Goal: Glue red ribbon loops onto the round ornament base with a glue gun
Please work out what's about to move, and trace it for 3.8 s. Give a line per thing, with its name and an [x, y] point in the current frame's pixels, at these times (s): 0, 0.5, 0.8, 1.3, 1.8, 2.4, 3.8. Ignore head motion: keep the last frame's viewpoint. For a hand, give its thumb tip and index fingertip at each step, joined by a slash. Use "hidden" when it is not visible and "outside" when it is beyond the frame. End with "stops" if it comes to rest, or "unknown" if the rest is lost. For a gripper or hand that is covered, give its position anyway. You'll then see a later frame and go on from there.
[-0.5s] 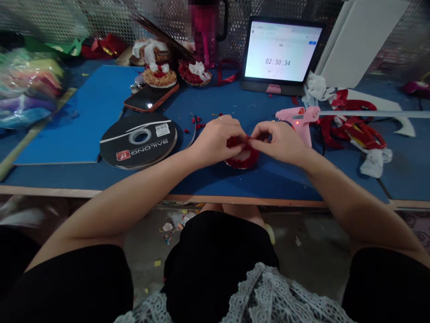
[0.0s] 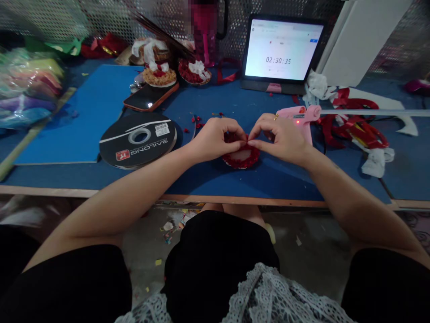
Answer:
left hand: [244, 143]/[245, 145] [235, 137]/[240, 138] [234, 138]/[239, 138] [235, 138]/[240, 138] [235, 138]/[240, 138] [235, 138]/[239, 138] [238, 144]/[244, 147]

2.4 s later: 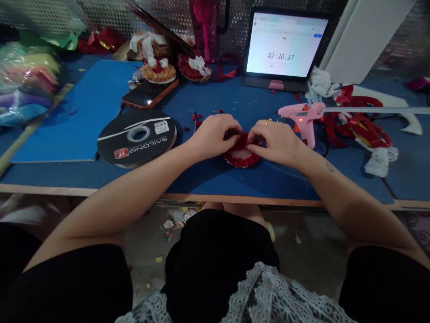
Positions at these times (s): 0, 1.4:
left hand: [236, 136]/[241, 136] [239, 143]/[246, 146]

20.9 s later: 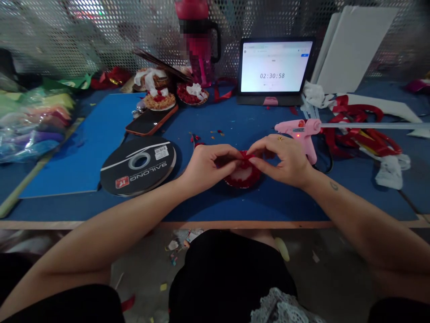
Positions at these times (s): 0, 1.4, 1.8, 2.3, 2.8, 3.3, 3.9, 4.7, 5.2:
pink hot glue gun: [302, 131] [308, 127] [301, 145] [297, 149] [295, 149] [295, 149] [314, 128] [298, 134] [298, 134]
small red ribbon loop: [245, 158] [234, 150] [235, 156] [239, 156] [238, 156] [238, 155] [236, 154] [239, 160] hidden
left hand: [237, 162]/[243, 162] [231, 153]/[233, 155] [230, 157]/[234, 159] [232, 159]/[236, 160] [232, 158]/[237, 160] [232, 157]/[236, 160] [231, 154]/[236, 156] [234, 168]/[239, 168] [237, 176]/[236, 181]
right hand: [251, 158]/[251, 158] [295, 141]/[303, 152] [290, 163]/[289, 166] [287, 168]/[289, 169] [288, 170]/[290, 171] [286, 170]/[290, 171] [300, 142]/[293, 150] [317, 154]/[330, 167] [247, 165]/[244, 165]

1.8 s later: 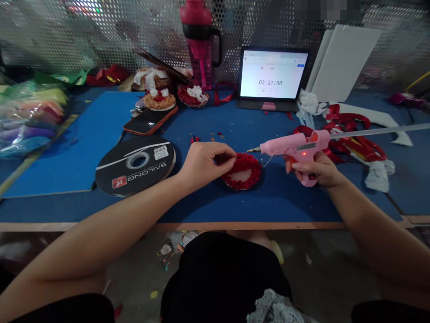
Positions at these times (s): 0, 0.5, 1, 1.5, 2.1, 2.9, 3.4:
pink hot glue gun: [300, 148] [296, 152] [294, 152] [294, 152] [311, 133] [297, 138] [297, 138]
left hand: [231, 159]/[235, 161] [233, 160]/[237, 162] [232, 160]/[238, 162] [233, 159]/[237, 162] [232, 155]/[237, 157] [235, 169]/[240, 169] [237, 177]/[236, 182]
right hand: [288, 165]/[287, 169] [286, 170]/[287, 172] [286, 172]/[288, 173] [285, 172]/[288, 173] [298, 146]/[291, 153] [314, 157]/[325, 170] [248, 166]/[245, 167]

